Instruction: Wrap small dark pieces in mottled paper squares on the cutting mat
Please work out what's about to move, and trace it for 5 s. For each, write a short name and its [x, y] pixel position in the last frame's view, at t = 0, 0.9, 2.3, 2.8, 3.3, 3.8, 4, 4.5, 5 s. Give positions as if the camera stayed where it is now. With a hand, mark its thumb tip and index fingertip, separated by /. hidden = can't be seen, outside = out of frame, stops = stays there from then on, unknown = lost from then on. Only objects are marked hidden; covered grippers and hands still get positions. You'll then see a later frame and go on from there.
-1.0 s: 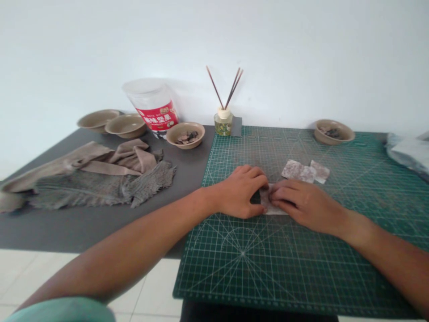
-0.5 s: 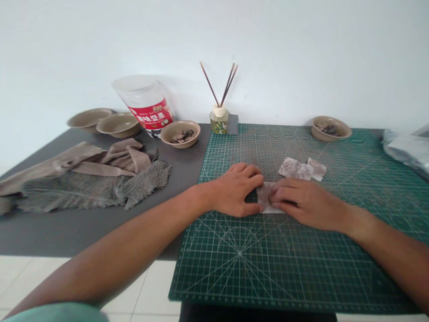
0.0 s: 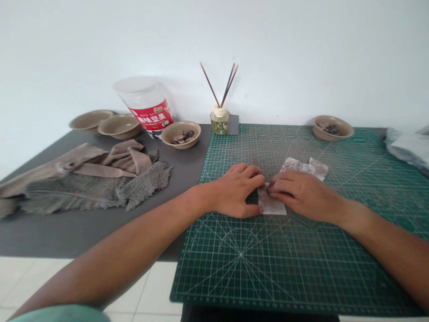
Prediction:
right hand: [274, 198]/[271, 203] [274, 203]/[270, 209] [276, 197]/[272, 202] [279, 206]/[276, 210] [275, 196]/[271, 200] [271, 202]/[269, 207] [274, 195]/[271, 200] [271, 202]/[269, 206] [273, 197]/[270, 202]

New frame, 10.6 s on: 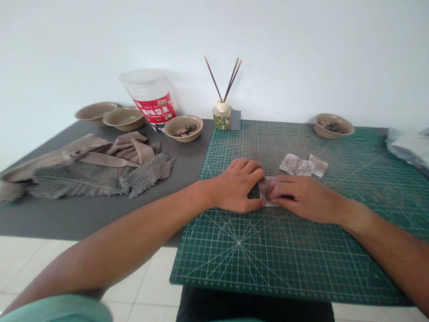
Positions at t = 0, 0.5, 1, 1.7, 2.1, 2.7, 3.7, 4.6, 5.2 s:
right hand: [274, 194]/[273, 200] [273, 189]/[274, 195] [275, 192]/[274, 197] [276, 185]/[274, 189] [276, 184]/[275, 188] [272, 191]/[269, 196] [275, 192]/[273, 198] [275, 182]/[273, 185] [272, 181]/[270, 184]

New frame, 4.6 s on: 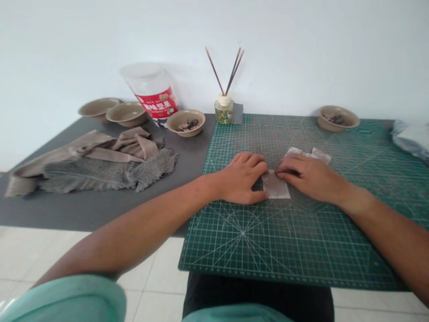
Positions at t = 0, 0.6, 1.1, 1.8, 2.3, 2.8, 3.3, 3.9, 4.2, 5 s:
pinkish-grey paper square: [276, 185] [276, 185] [276, 186] [276, 185] [277, 185] [276, 186] [277, 186] [276, 184] [276, 184] [277, 156]
left hand: [267, 198]/[267, 175] [267, 197]/[267, 175] [267, 199]/[267, 175] [266, 200]/[267, 175] [266, 199]/[267, 175] [266, 200]/[267, 176] [266, 199]/[267, 175] [266, 198]/[267, 175] [266, 198]/[267, 174] [293, 188]/[289, 167]
right hand: [279, 177]/[277, 180] [277, 176]/[274, 179] [276, 180]/[275, 182] [277, 175]/[275, 177] [278, 180]/[277, 185] [277, 178]/[274, 182] [277, 190]/[277, 195] [280, 183]/[279, 187] [279, 178]/[277, 182] [298, 169]/[292, 170]

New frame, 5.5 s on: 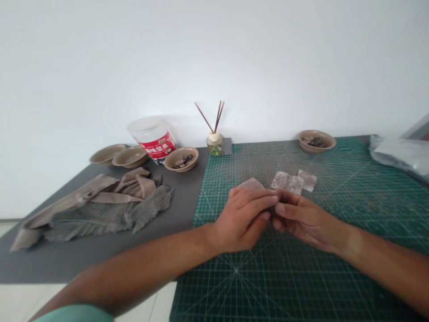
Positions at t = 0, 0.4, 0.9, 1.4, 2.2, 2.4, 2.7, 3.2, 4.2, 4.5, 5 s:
pinkish-grey paper square: [252, 187] [252, 187] [252, 187] [252, 187] [252, 187] [249, 184] [243, 177] stops
large mottled paper square: [287, 183] [287, 183] [287, 183] [287, 183] [287, 183] [287, 186] [278, 208] [275, 214] [260, 194] stops
small mottled paper square: [307, 180] [307, 180] [307, 180] [307, 180] [297, 188] [295, 189] [292, 192] [299, 194] [282, 233] stops
left hand: [266, 216]/[281, 203] [269, 219]/[276, 209] [271, 213]/[271, 215] [269, 223]/[278, 206] [264, 208]/[270, 200] [268, 210]/[264, 192] [273, 224]/[274, 197] [270, 229]/[270, 208] [273, 239]/[270, 220] [273, 240]/[268, 220] [275, 244]/[265, 229]
right hand: [275, 207]/[269, 204] [273, 213]/[272, 210] [271, 217]/[272, 215] [274, 210]/[274, 211] [289, 178]/[285, 177] [295, 185]/[286, 179] [294, 219]/[273, 212] [306, 201]/[287, 192] [277, 228]/[277, 229] [282, 227]/[272, 220] [281, 237]/[280, 243]

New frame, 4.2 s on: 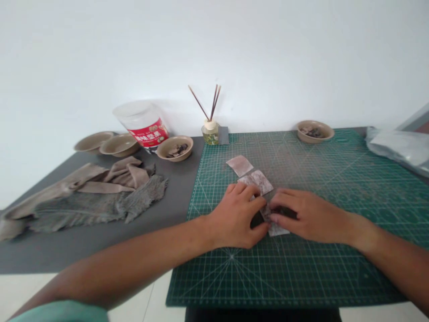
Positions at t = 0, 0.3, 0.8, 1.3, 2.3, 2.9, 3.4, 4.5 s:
left hand: [268, 227]/[265, 209] [267, 228]/[263, 209] [269, 231]/[260, 218] [269, 233]/[259, 217] [268, 231]/[259, 215] [266, 231]/[259, 216] [267, 232]/[258, 217] [270, 228]/[263, 213]
right hand: [271, 217]/[272, 217] [277, 216]/[267, 209] [275, 225]/[274, 231] [278, 223]/[276, 227] [282, 224]/[281, 229] [279, 219]/[279, 224] [281, 234]/[282, 241] [279, 219]/[276, 224]

